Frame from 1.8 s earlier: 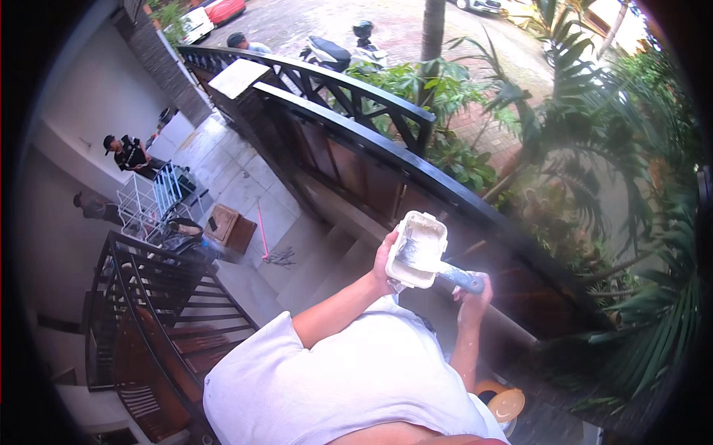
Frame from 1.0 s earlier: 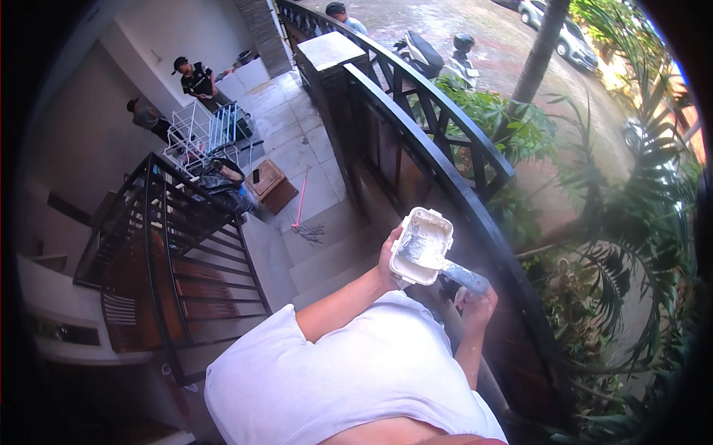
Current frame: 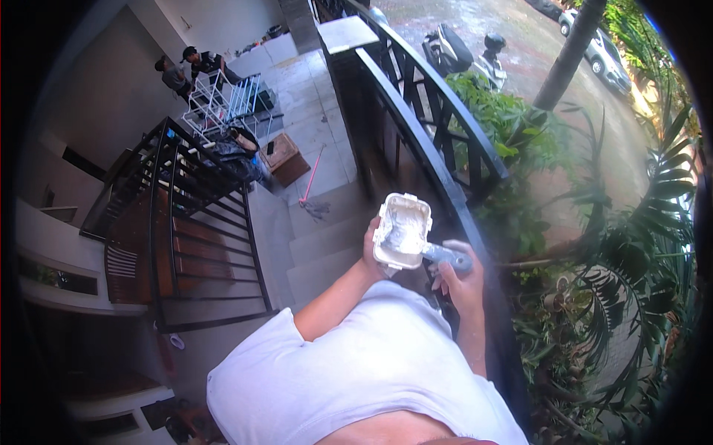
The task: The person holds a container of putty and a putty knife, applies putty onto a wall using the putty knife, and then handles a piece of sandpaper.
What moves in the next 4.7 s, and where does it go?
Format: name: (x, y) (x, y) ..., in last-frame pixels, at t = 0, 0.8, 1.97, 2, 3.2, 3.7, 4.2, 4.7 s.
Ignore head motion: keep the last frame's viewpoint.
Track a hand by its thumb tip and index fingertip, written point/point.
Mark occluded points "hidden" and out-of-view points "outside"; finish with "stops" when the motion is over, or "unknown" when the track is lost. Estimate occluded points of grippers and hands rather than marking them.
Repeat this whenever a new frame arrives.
white plastic putty container: (402, 231) (392, 235) (367, 251) (367, 252) (356, 220) (346, 191) (343, 200) (365, 183)
putty knife with gray handle: (430, 251) (432, 236) (393, 253) (392, 256) (358, 241) (354, 213) (356, 216) (388, 194)
folded piece of sandpaper: hidden hidden hidden hidden hidden (341, 222) (355, 218) (369, 213)
left hand: (378, 212)/(413, 210) (367, 215)/(397, 210) (366, 230)/(381, 240) (367, 231)/(381, 242) (337, 208)/(361, 207) (323, 180)/(349, 174) (322, 194)/(349, 185) (342, 180)/(365, 171)
right hand: (442, 260)/(445, 243) (438, 243)/(442, 231) (406, 244)/(401, 248) (404, 248)/(399, 251) (355, 251)/(359, 235) (354, 225)/(356, 210) (358, 226)/(358, 213) (390, 207)/(388, 196)

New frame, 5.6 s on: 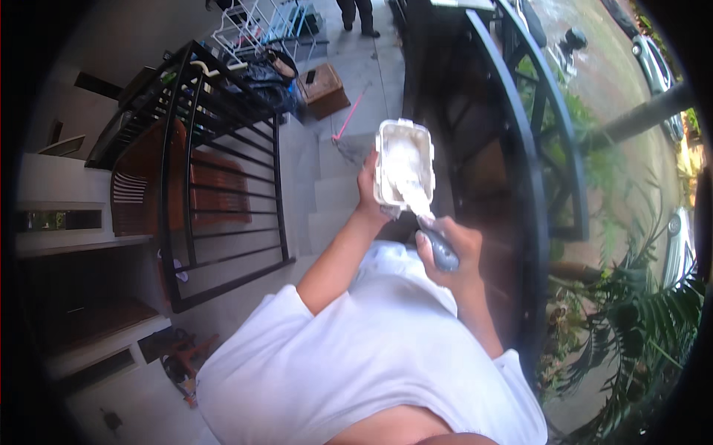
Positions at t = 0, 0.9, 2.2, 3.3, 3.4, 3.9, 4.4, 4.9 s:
white plastic putty container: (404, 165) (380, 191) (390, 168) (387, 152) (386, 156) (381, 185) (394, 198) (393, 202)
putty knife with gray handle: (424, 219) (372, 263) (441, 254) (440, 264) (439, 253) (403, 244) (407, 256) (425, 249)
folded piece of sandpaper: (390, 211) (353, 227) (373, 209) (380, 195) (374, 199) (371, 211) (368, 222) (365, 233)
left hand: (374, 149)/(406, 139) (358, 162)/(394, 165) (365, 147)/(402, 148) (354, 137)/(391, 128) (358, 137)/(396, 133) (359, 152)/(401, 151) (382, 173)/(413, 183) (377, 172)/(410, 181)
right hand: (422, 238)/(429, 225) (370, 278)/(375, 267) (466, 297)/(453, 252) (441, 281)/(453, 271) (433, 272)/(449, 260) (398, 255)/(403, 246) (412, 260)/(414, 254) (413, 262)/(425, 252)

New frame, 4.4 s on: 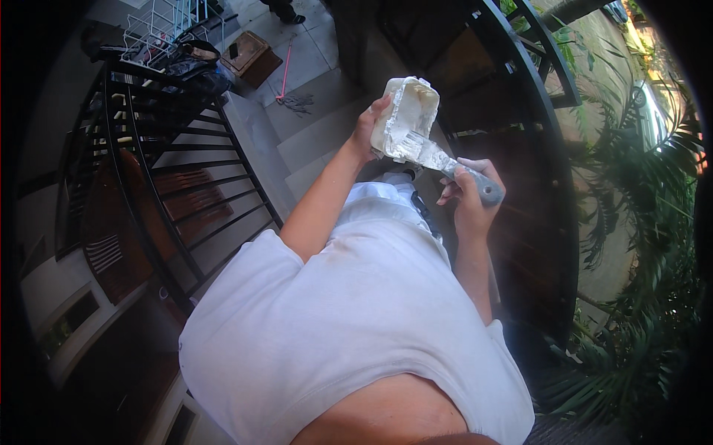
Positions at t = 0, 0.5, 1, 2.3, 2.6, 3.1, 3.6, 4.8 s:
white plastic putty container: (405, 118) (406, 123) (406, 120) (398, 111) (402, 108) (401, 107) (409, 114) (396, 105)
putty knife with gray handle: (451, 168) (467, 155) (414, 171) (445, 163) (421, 167) (462, 137) (422, 169) (493, 174)
left hand: (388, 96)/(417, 98) (379, 98)/(413, 97) (381, 93)/(416, 95) (371, 88)/(402, 87) (376, 87)/(404, 85) (366, 91)/(395, 84) (379, 91)/(409, 90) (356, 93)/(393, 83)
right hand: (458, 169)/(455, 164) (461, 171)/(466, 158) (416, 196)/(423, 170) (445, 186)/(449, 160) (426, 195)/(427, 167) (459, 151)/(468, 134) (421, 203)/(425, 168) (500, 185)/(506, 185)

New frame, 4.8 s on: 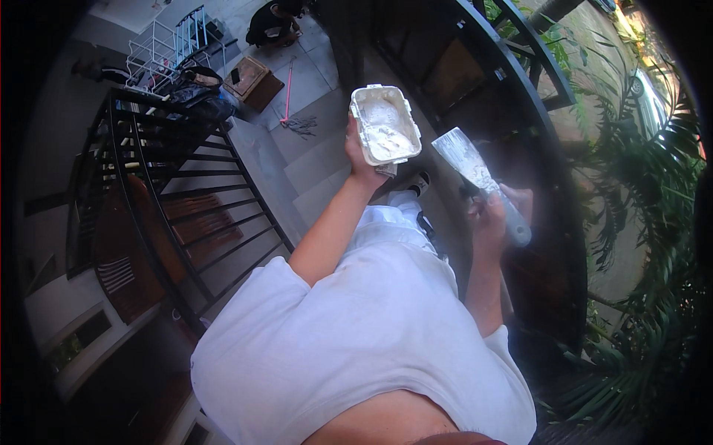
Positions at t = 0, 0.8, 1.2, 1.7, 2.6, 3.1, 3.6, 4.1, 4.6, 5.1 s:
white plastic putty container: (385, 125) (464, 161) (540, 163) (582, 190) (568, 189) (570, 189) (578, 193) stops
putty knife with gray handle: (486, 185) (511, 224) (562, 220) (580, 215) (572, 200) (575, 201) (594, 239) (516, 165) (450, 149) (447, 163)
folded piece of sandpaper: (385, 169) (432, 194) (503, 194) (506, 191) (511, 187) (512, 188) (498, 177) (478, 179) (431, 182) hidden
left hand: (348, 115)/(383, 102) (436, 130)/(471, 145) (508, 131)/(536, 148) (542, 158)/(554, 163) (528, 152)/(527, 169) (534, 156)/(525, 170) (502, 138)/(511, 158) (484, 147)/(489, 164) (455, 152)/(458, 161) (451, 169)/(452, 170)
right hand: (493, 195)/(501, 194) (489, 221)/(494, 228) (514, 208)/(547, 218) (539, 209)/(570, 213) (543, 218)/(566, 212) (547, 216)/(569, 212) (551, 241)/(580, 240) (492, 213)/(502, 193) (468, 174)/(463, 170) (446, 193)/(456, 161)

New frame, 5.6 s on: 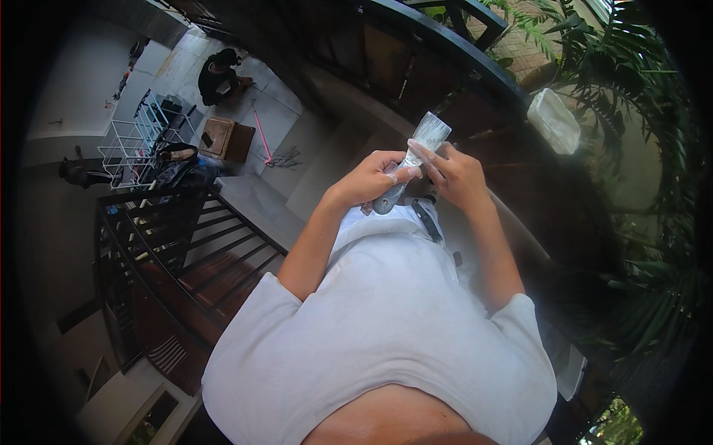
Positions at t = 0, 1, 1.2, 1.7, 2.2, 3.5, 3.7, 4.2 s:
putty knife with gray handle: (409, 164) (408, 156) (408, 161) (381, 139) (368, 134) (410, 154) (406, 155) (349, 146)
folded piece of sandpaper: hidden hidden hidden (398, 161) (393, 163) (428, 161) (422, 159) (369, 151)
left hand: (414, 173)/(417, 174) (413, 163)/(419, 159) (412, 173)/(418, 164) (374, 135)/(393, 139) (353, 122)/(371, 140) (414, 160)/(428, 145) (412, 159)/(425, 143) (361, 145)/(364, 131)
right hand: (431, 168)/(411, 144) (423, 156)/(426, 133) (420, 162)/(412, 157) (421, 157)/(407, 157) (412, 173)/(404, 170) (440, 165)/(437, 162) (432, 165)/(432, 163) (387, 163)/(379, 183)

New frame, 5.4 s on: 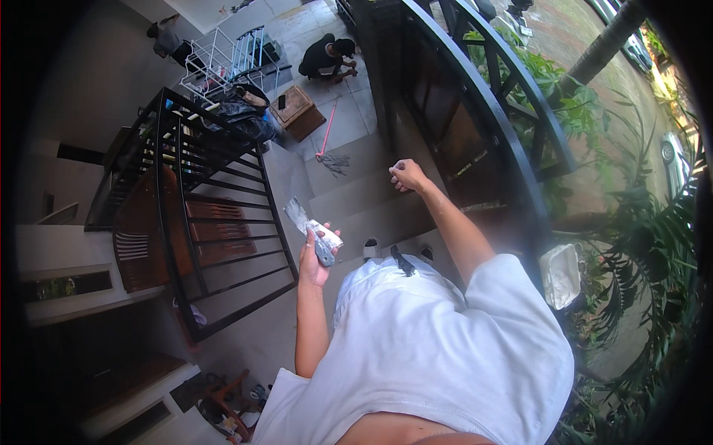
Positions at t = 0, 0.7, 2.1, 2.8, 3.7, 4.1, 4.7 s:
putty knife with gray handle: (311, 231) (321, 225) (415, 224) (503, 198) (419, 211) (440, 213) (386, 191)
folded piece of sandpaper: (326, 235) (337, 230) (430, 232) (524, 204) (434, 210) (534, 180) (532, 193)
left hand: (307, 229)/(322, 233) (318, 221)/(333, 227) (414, 221)/(426, 234) (501, 198)/(509, 216) (419, 209)/(434, 221) (442, 214)/(454, 229) (389, 186)/(401, 194)
right hand: (391, 169)/(392, 173) (412, 215)/(412, 219) (431, 237)/(428, 239) (527, 215)/(532, 219) (437, 228)/(435, 196) (533, 199)/(544, 174) (528, 212)/(546, 195)

